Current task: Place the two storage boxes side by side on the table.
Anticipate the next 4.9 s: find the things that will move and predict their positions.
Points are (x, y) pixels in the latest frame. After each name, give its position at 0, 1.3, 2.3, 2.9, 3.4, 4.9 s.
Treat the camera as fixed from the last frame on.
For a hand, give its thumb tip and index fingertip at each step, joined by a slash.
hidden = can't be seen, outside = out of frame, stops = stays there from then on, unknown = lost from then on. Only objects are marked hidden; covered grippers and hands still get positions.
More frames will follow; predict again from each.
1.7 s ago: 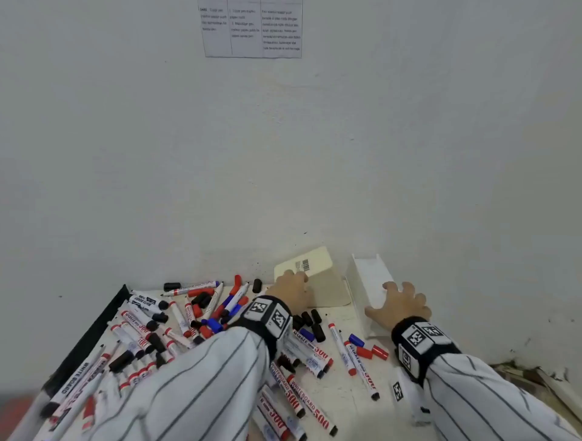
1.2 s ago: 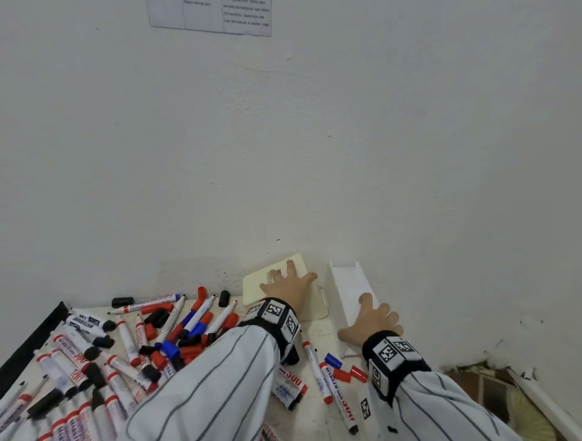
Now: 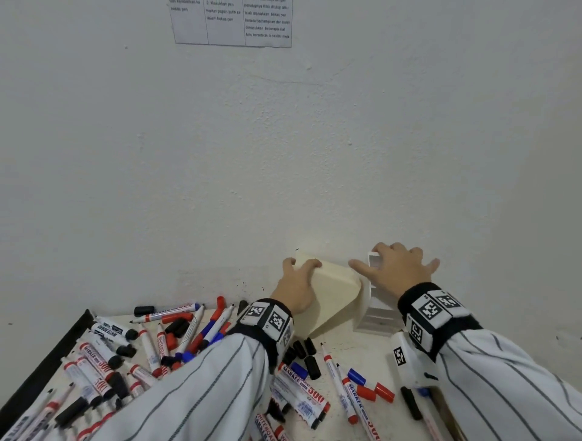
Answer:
cream storage box: (326, 291) (311, 279) (330, 300) (329, 308) stops
white storage box: (378, 296) (368, 282) (379, 292) (377, 294) (380, 291) (373, 276)
left hand: (306, 286)/(319, 264) (332, 301)/(297, 255) (307, 277)/(304, 258) (305, 299)/(307, 299) (308, 296)/(310, 293) (310, 298)/(311, 282)
right hand: (353, 262)/(374, 255) (377, 263)/(377, 247) (396, 271)/(393, 251) (365, 277)/(407, 248) (360, 291)/(390, 259) (352, 277)/(402, 251)

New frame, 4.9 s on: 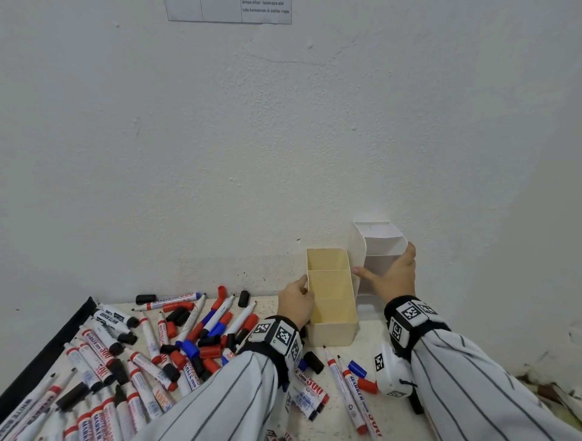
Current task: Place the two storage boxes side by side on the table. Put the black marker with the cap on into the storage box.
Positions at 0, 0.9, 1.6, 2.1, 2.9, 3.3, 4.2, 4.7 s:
red marker: (346, 394) (346, 394) (346, 394) (348, 395) (344, 386) (334, 364) (290, 386) (284, 386)
left hand: (310, 289)/(313, 273) (295, 325)/(300, 321) (297, 327)/(302, 321) (302, 330)/(296, 319) (257, 326)/(261, 315) (246, 363)/(247, 347) (219, 389)/(229, 370) (234, 386)/(229, 377)
right hand: (354, 268)/(408, 242) (370, 278)/(373, 296) (326, 366)/(330, 355) (329, 360)/(331, 349) (335, 355)/(335, 351) (330, 350)/(325, 345) (292, 369)/(282, 363) (286, 370)/(278, 365)

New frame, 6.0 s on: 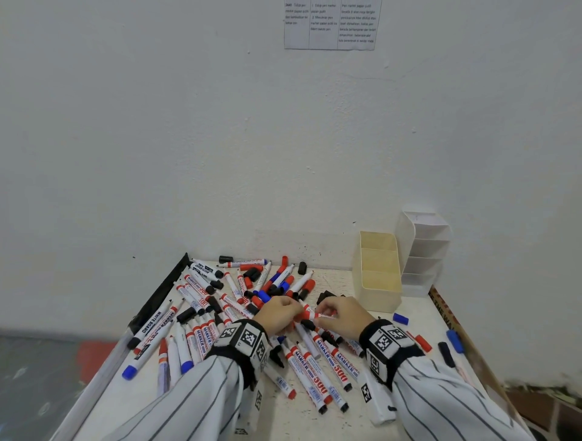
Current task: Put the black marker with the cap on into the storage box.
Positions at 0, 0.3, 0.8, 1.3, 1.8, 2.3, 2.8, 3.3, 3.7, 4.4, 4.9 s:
red marker: (326, 317) (323, 319) (320, 320) (367, 277) (390, 260) (386, 267) (392, 268) (397, 270) stops
red marker cap: (303, 314) (306, 312) (311, 313) (355, 260) (389, 250) (392, 262) (396, 262) (402, 264) stops
black marker: hidden hidden hidden hidden hidden hidden hidden (293, 312) (280, 305) (255, 316) (267, 325)
black marker cap: hidden hidden hidden hidden hidden hidden hidden hidden hidden (306, 314) (297, 299)
left hand: (302, 304)/(305, 314) (300, 294)/(299, 314) (297, 299)/(295, 290) (322, 306)/(319, 323) (335, 342)/(314, 330) (329, 341)/(313, 333) (329, 331)/(309, 328) (305, 285)/(295, 298) (287, 296)/(278, 301) (259, 313)/(253, 311) (267, 324)/(269, 313)
right hand: (312, 319)/(312, 314) (310, 306)/(318, 324) (311, 304)/(320, 316) (354, 269)/(354, 265) (386, 254)/(385, 244) (392, 265)/(390, 255) (398, 264)/(395, 252) (373, 277)/(371, 276) (371, 287)/(366, 287) (304, 320)/(299, 303) (303, 291)/(292, 295)

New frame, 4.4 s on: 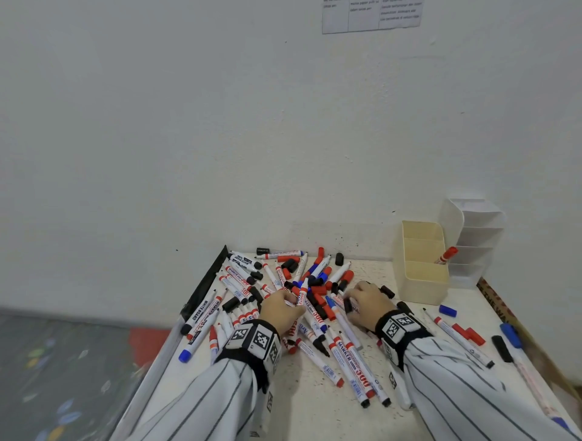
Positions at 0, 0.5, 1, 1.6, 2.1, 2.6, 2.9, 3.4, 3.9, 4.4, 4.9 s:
black marker: (299, 306) (311, 315) (319, 316) (335, 314) (359, 313) (380, 305) (410, 276) (429, 238) (418, 225) (404, 237) (407, 237)
black marker cap: (348, 305) (341, 289) (354, 285) (357, 297) (379, 295) (396, 292) (433, 257) (449, 223) (426, 217) (406, 232) (407, 231)
black marker: hidden hidden hidden hidden hidden hidden hidden hidden (329, 304) (328, 289) (325, 298)
left hand: (303, 303)/(296, 300) (312, 313)/(313, 303) (318, 314)/(322, 305) (342, 310)/(340, 308) (367, 302)/(369, 315) (391, 293)/(396, 319) (379, 325)/(368, 329) (385, 328)/(375, 340) (332, 278)/(327, 288) (331, 281)/(327, 285) (329, 290)/(323, 297)
right hand: (347, 311)/(340, 293) (347, 282)/(336, 286) (361, 283)/(347, 282) (359, 284)/(361, 304) (379, 279)/(385, 303) (394, 275)/(399, 296) (431, 251)/(427, 257) (447, 221)/(444, 217) (426, 216)/(423, 212) (404, 238)/(399, 233) (372, 332)/(371, 322)

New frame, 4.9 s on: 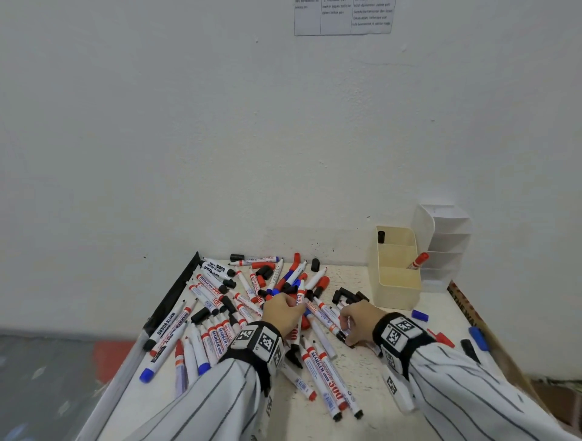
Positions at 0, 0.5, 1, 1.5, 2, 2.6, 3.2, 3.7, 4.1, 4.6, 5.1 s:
black marker: (298, 307) (296, 318) (297, 317) (296, 319) (313, 314) (338, 320) (348, 315) (387, 259) (406, 225) (390, 235) (387, 238)
black marker cap: hidden (358, 297) (352, 301) (356, 294) (348, 282) (360, 304) (368, 298) (407, 236) (422, 211) (394, 227) (387, 233)
left hand: (302, 299)/(296, 306) (301, 307)/(295, 311) (301, 309)/(295, 312) (299, 309)/(295, 313) (317, 310)/(313, 304) (351, 318)/(344, 313) (358, 299)/(357, 325) (337, 311)/(341, 306) (333, 316)/(330, 316) (337, 309)/(324, 306) (330, 296)/(319, 301)
right hand: (345, 341)/(345, 331) (354, 311)/(346, 297) (361, 308)/(345, 296) (357, 296)/(354, 295) (351, 284)/(343, 276) (355, 284)/(370, 309) (363, 278)/(372, 302) (400, 232)/(397, 234) (418, 211)/(416, 208) (389, 228)/(390, 227) (386, 232)/(386, 230)

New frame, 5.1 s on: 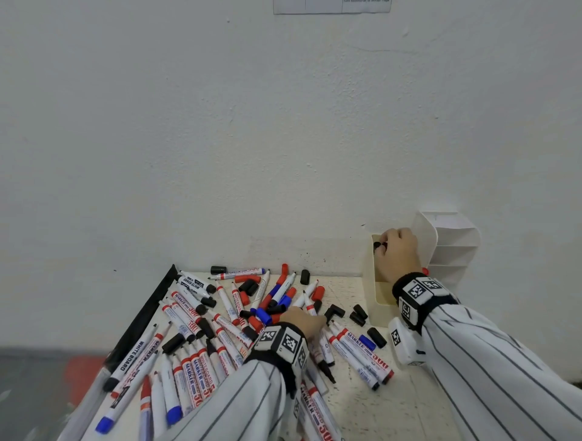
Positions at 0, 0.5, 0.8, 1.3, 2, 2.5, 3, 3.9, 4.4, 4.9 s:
black marker: (315, 336) (285, 319) (271, 316) (267, 323) (288, 316) (292, 316) (307, 313) (349, 301) (406, 232) (393, 247)
black marker cap: hidden (330, 309) (325, 310) (328, 294) (314, 290) (317, 290) (325, 298) (358, 269) (416, 216) (396, 241)
left hand: (321, 317)/(308, 322) (294, 301)/(284, 313) (278, 315)/(270, 311) (275, 321)/(269, 315) (284, 328)/(284, 316) (285, 328)/(286, 316) (304, 312)/(307, 308) (349, 282)/(363, 302) (339, 333)/(324, 332) (328, 307)/(328, 322)
right hand: (383, 245)/(383, 241) (326, 316)/(319, 311) (323, 316)/(323, 310) (322, 295)/(326, 289) (309, 293)/(301, 285) (319, 294)/(309, 287) (321, 284)/(325, 302) (351, 250)/(355, 268) (411, 214)/(410, 212) (392, 241)/(392, 240)

